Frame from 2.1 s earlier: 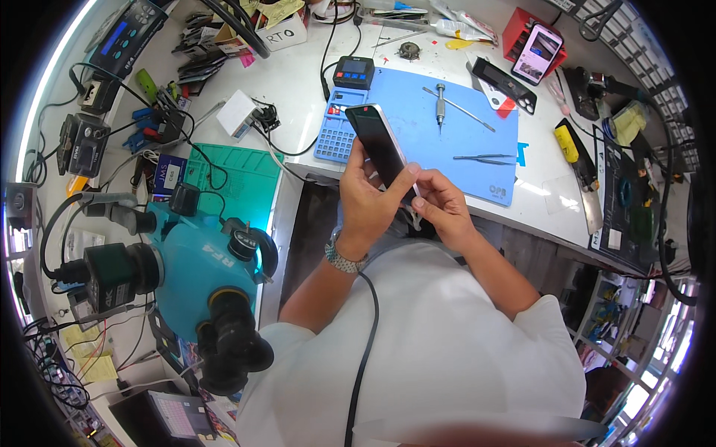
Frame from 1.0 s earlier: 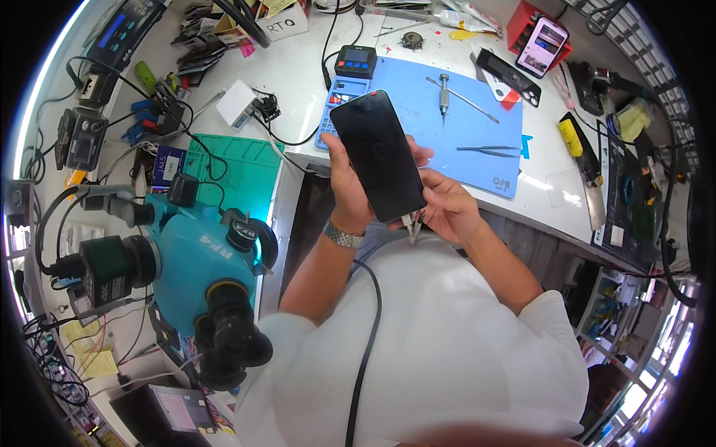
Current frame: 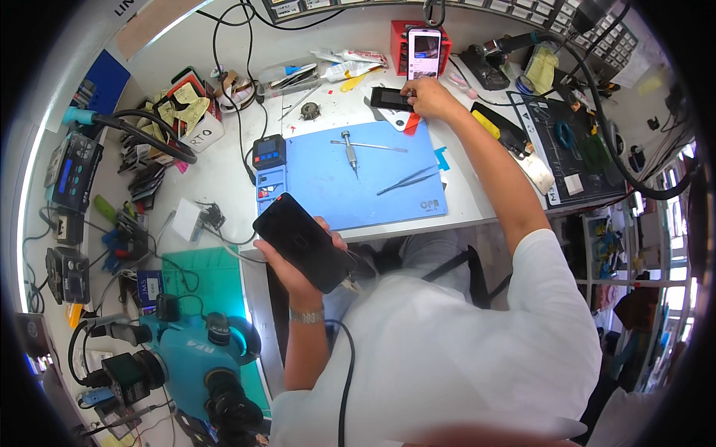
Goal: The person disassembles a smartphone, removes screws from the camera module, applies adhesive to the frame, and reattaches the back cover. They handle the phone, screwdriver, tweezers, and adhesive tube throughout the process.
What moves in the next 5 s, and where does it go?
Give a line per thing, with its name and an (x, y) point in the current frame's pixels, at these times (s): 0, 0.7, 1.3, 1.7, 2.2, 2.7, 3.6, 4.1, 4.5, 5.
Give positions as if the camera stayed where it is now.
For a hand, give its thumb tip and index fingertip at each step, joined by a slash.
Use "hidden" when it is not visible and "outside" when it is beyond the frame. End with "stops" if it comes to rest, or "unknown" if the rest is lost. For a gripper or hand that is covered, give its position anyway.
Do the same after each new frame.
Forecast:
smartphone with open back: (304, 242) (302, 243) (307, 207) (316, 196) stops
dark phone back cover: (396, 99) (400, 101) (404, 101) (402, 97) (383, 135) (435, 148) (428, 150) (428, 150) (423, 150) (417, 148)
small SIM card tray: hidden hidden hidden hidden hidden (436, 155) (424, 157) (424, 156) (420, 155) (415, 150)
left hand: (255, 243)/(303, 210) (254, 240)/(303, 217) (265, 187)/(294, 189) (302, 177)/(294, 194) (386, 148)/(383, 139) (416, 153)/(418, 140) (425, 167)/(422, 146) (427, 167)/(422, 147) (425, 168)/(419, 147) (420, 163)/(415, 146)
right hand: (411, 100)/(406, 95) (429, 113)/(421, 89) (436, 119)/(423, 88) (435, 115)/(433, 104) (412, 166)/(418, 161) (448, 169)/(446, 145) (441, 164)/(441, 159) (442, 164)/(443, 159) (440, 165)/(442, 159) (431, 176)/(438, 172)

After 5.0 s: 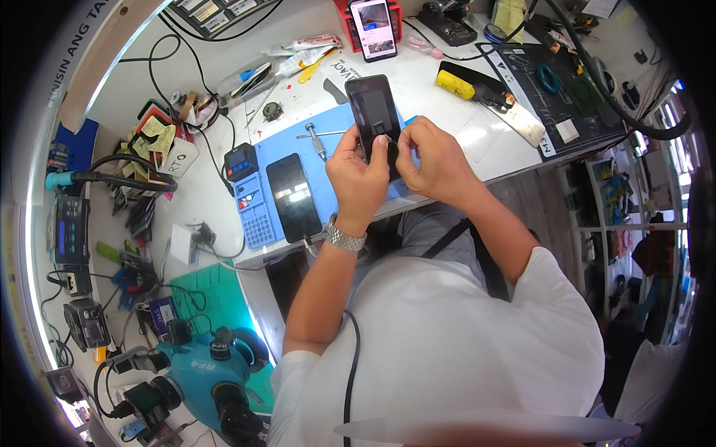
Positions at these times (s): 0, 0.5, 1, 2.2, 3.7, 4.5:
dark phone back cover: (376, 125) (372, 125) (381, 127) (381, 132) (390, 136) (390, 136)
small SIM card tray: (379, 127) (377, 127) (383, 130) (383, 133) (394, 130) (391, 134)
left hand: (387, 140)/(378, 123) (384, 140)/(354, 105) (385, 146)/(363, 109) (385, 144)/(369, 125) (389, 138)/(385, 129) (383, 141)/(377, 128)
right hand: (402, 151)/(409, 145) (401, 144)/(405, 136) (398, 145)/(394, 137) (400, 127)/(395, 116) (408, 131)/(406, 125) (400, 133)/(396, 125)

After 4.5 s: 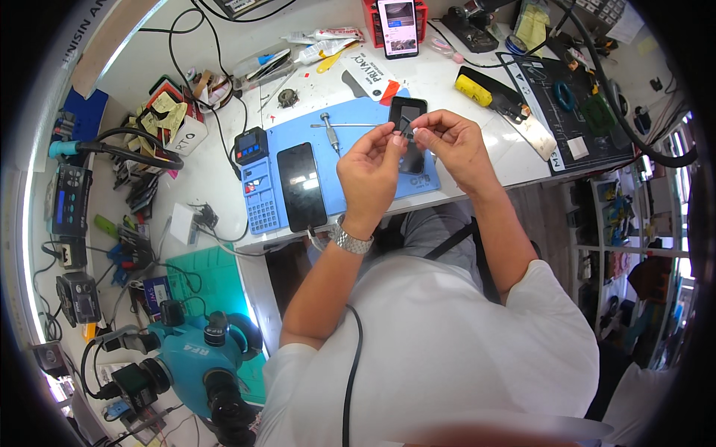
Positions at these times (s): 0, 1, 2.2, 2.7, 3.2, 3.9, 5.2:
small SIM card tray: (407, 132) (409, 136) (398, 137) (402, 132) (406, 137) (391, 147) (397, 137)
left hand: (399, 138)/(394, 125) (406, 148)/(403, 139) (394, 142)/(396, 139) (400, 144)/(403, 139) (404, 147)/(405, 142) (390, 154)/(391, 153) (315, 176)/(286, 177)
right hand: (417, 132)/(413, 124) (413, 137)/(409, 127) (409, 141)/(408, 135) (409, 141)/(412, 132) (411, 147)/(414, 132) (400, 152)/(400, 133) (400, 142)/(397, 130)

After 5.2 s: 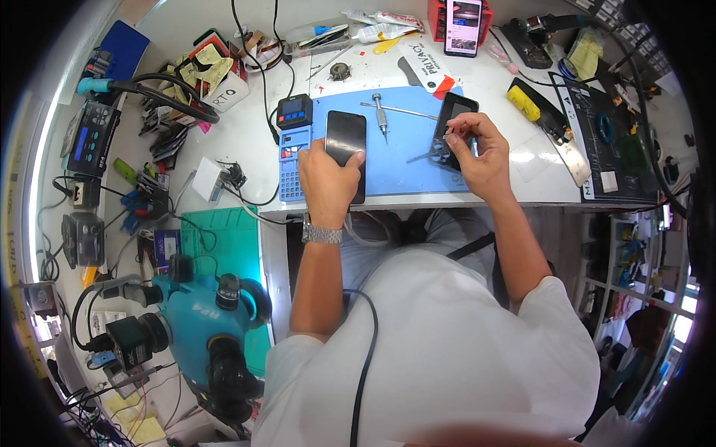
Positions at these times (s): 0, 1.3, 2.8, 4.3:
smartphone with open back: (346, 154) (459, 174) (395, 160) (369, 165)
left hand: (357, 153)/(327, 149) (456, 173)/(453, 173) (345, 134)/(411, 130) (325, 145)/(373, 127)
right hand: (450, 137)/(450, 125) (489, 165)/(492, 156) (423, 213)/(421, 190) (452, 166)/(455, 156)

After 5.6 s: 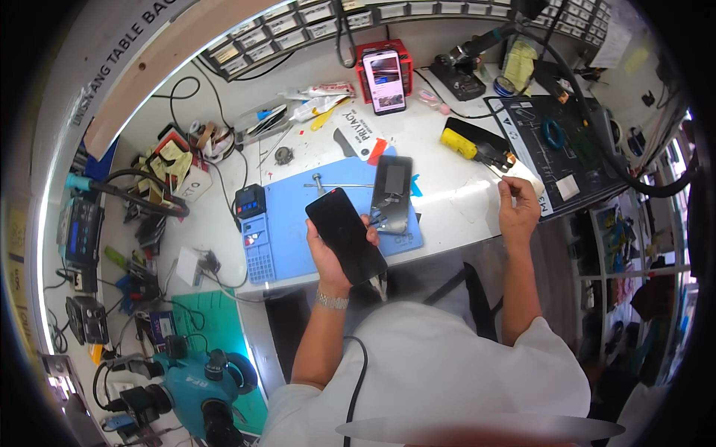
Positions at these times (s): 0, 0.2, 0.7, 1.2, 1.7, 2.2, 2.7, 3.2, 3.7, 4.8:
smartphone with open back: (346, 236) (347, 234) (344, 232) (348, 226) (338, 224) (332, 239) (338, 243) (339, 245) stops
white and red adhesive tube: (315, 107) (315, 107) (310, 106) (334, 113) (354, 113) (366, 170) (341, 178) (342, 180) (326, 198) (332, 195)
left hand: (307, 219)/(348, 204) (308, 216)/(349, 203) (307, 215)/(346, 201) (315, 214)/(356, 193) (314, 211)/(326, 204) (299, 227)/(328, 204) (291, 235)/(339, 205) (292, 237)/(343, 209) (289, 240)/(348, 208) (284, 245)/(342, 211)
right hand: (500, 182)/(503, 179) (450, 173)/(452, 168) (312, 98)/(314, 89) (323, 110)/(325, 107) (356, 100)/(352, 104) (436, 95)/(391, 145) (372, 102)/(373, 156) (366, 107)/(373, 154) (349, 119)/(364, 167) (353, 117)/(366, 161)

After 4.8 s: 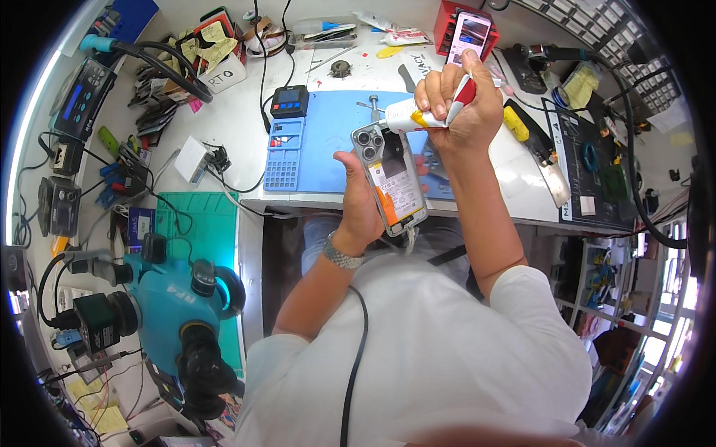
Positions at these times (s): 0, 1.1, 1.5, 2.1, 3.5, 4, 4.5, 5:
smartphone with open back: (389, 177) (366, 152) (355, 146) (352, 144) (367, 150) (369, 152) (383, 163) (393, 172)
white and red adhesive tube: (433, 110) (448, 137) (456, 160) (458, 165) (425, 182) (426, 183) (427, 173) (427, 153)
left hand: (332, 152)/(401, 139) (294, 133)/(366, 109) (283, 129)/(354, 104) (280, 130)/(352, 103) (296, 129)/(371, 105) (297, 130)/(373, 106) (307, 138)/(382, 122) (317, 145)/(391, 126)
right hand: (471, 52)/(467, 96) (479, 82)/(473, 122) (487, 108)/(482, 147) (489, 113)/(483, 153) (445, 118)/(446, 168) (448, 119)/(449, 166) (452, 109)/(452, 159) (458, 91)/(455, 138)

